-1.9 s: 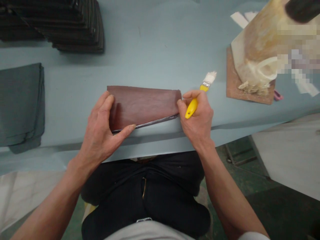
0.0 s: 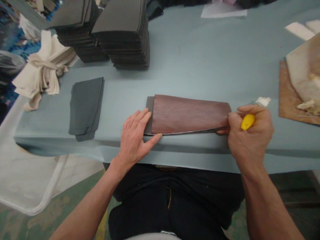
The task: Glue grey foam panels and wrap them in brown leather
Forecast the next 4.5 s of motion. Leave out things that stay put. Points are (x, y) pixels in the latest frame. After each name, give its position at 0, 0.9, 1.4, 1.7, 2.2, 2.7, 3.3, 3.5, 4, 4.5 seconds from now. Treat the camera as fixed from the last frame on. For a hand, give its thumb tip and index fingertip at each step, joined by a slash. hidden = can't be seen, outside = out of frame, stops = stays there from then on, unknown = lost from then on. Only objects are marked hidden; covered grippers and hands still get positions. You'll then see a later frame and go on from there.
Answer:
yellow-handled glue brush: (255, 113) (250, 111) (255, 108) (261, 108) (271, 107) (312, 83) hidden hidden hidden (258, 92)
brown leather-faced panel: (190, 115) (188, 112) (187, 113) (191, 113) (198, 114) (205, 111) (174, 81) (150, 85) (147, 66) outside
left hand: (159, 135)/(152, 113) (159, 132)/(154, 111) (164, 138)/(153, 112) (164, 139)/(153, 112) (164, 137)/(152, 113) (165, 140)/(152, 111) (168, 128)/(155, 95) (172, 124)/(152, 93) (144, 101)/(153, 93) (81, 12)/(95, 25)
right hand: (228, 117)/(239, 110) (218, 115)/(231, 107) (218, 116)/(228, 105) unknown

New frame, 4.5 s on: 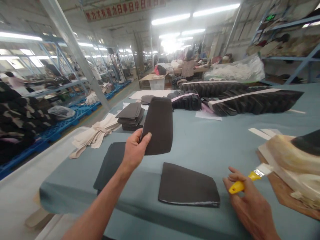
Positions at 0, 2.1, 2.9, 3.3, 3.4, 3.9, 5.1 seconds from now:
yellow-handled glue brush: (251, 179) (246, 185) (240, 188) (241, 201) (242, 200) (244, 196) (244, 199)
brown leather-faced panel: (159, 125) hidden (140, 114) (140, 114) (140, 114) hidden hidden
left hand: (154, 133)/(153, 131) (157, 118)/(155, 115) (186, 180)/(188, 176) (184, 183)/(186, 180) (187, 180)/(189, 176) (200, 177)/(203, 178) (200, 178)/(202, 181)
right hand: (225, 179)/(230, 177) (222, 185)/(227, 187) (222, 192)/(223, 192) (218, 206)/(222, 204) (215, 209)/(222, 204) stops

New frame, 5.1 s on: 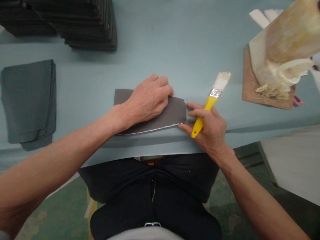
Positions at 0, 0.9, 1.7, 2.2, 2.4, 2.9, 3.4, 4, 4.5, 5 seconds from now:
yellow-handled glue brush: (210, 104) (221, 98) (126, 110) (103, 108) (97, 106) (96, 100) (139, 160) (121, 179) (120, 179) (112, 181)
left hand: (166, 97)/(169, 100) (134, 114)/(138, 111) (116, 116)/(132, 116) (115, 115)/(132, 118) (115, 115)/(133, 120) (114, 115)/(130, 115) (116, 114)/(131, 114) stops
right hand: (179, 123)/(188, 116) (264, 94)/(225, 91) (110, 97)/(127, 115) (79, 101)/(109, 120) (70, 103)/(107, 119) (61, 99)/(112, 117) (127, 170)/(126, 160) (118, 173)/(110, 174) (115, 176)/(110, 173) (104, 181)/(103, 177)

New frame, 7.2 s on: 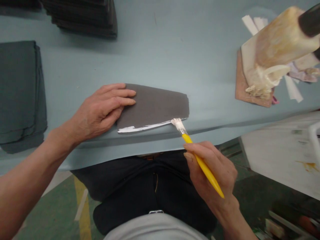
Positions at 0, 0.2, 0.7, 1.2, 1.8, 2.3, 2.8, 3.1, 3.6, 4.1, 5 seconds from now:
yellow-handled glue brush: (197, 155) (203, 165) (200, 153) (205, 151) (218, 149) (215, 150) (202, 152) (196, 155) (182, 162) (163, 170) (171, 174)
right hand: (188, 152)/(184, 150) (190, 156)/(185, 154) (190, 149)/(188, 146) (196, 148)/(193, 144) (204, 145)/(204, 141) (201, 145)/(199, 142) (193, 148)/(189, 145) (186, 150)/(182, 148) (173, 156)/(168, 155) (157, 164)/(149, 164) (165, 171)/(155, 169)

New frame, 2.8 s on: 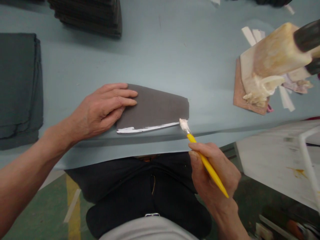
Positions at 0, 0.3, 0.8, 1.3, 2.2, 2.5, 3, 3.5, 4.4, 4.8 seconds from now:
yellow-handled glue brush: (202, 156) (195, 158) (182, 165) (162, 173) (172, 177) (212, 144) (226, 124) (217, 119) (214, 115) (223, 112)
left hand: (123, 109)/(136, 107) (123, 109)/(136, 107) (124, 109)/(136, 107) (125, 110)/(140, 109) (123, 111)/(137, 107) (119, 110)/(134, 107) stops
right hand: (192, 152)/(189, 149) (186, 153)/(182, 151) (173, 158)/(168, 157) (156, 167)/(149, 166) (165, 174)/(155, 171) (199, 142)/(196, 138) (210, 121)/(209, 115) (203, 117)/(201, 111) (198, 113)/(196, 108) (207, 110)/(205, 106)

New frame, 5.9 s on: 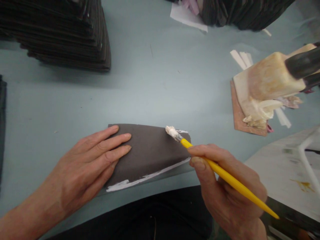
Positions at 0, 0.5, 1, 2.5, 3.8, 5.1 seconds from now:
yellow-handled glue brush: (215, 168) (202, 169) (189, 170) (140, 161) (106, 168) (168, 159)
left hand: (111, 161)/(130, 152) (109, 161)/(130, 151) (110, 160)/(129, 151) (115, 160)/(126, 152) (103, 170)/(120, 158) (105, 169)/(120, 158)
right hand: (191, 158)/(189, 156) (180, 158)/(176, 155) (170, 156)/(164, 157) (131, 158)/(120, 154) (90, 163)/(90, 161) (155, 153)/(149, 151)

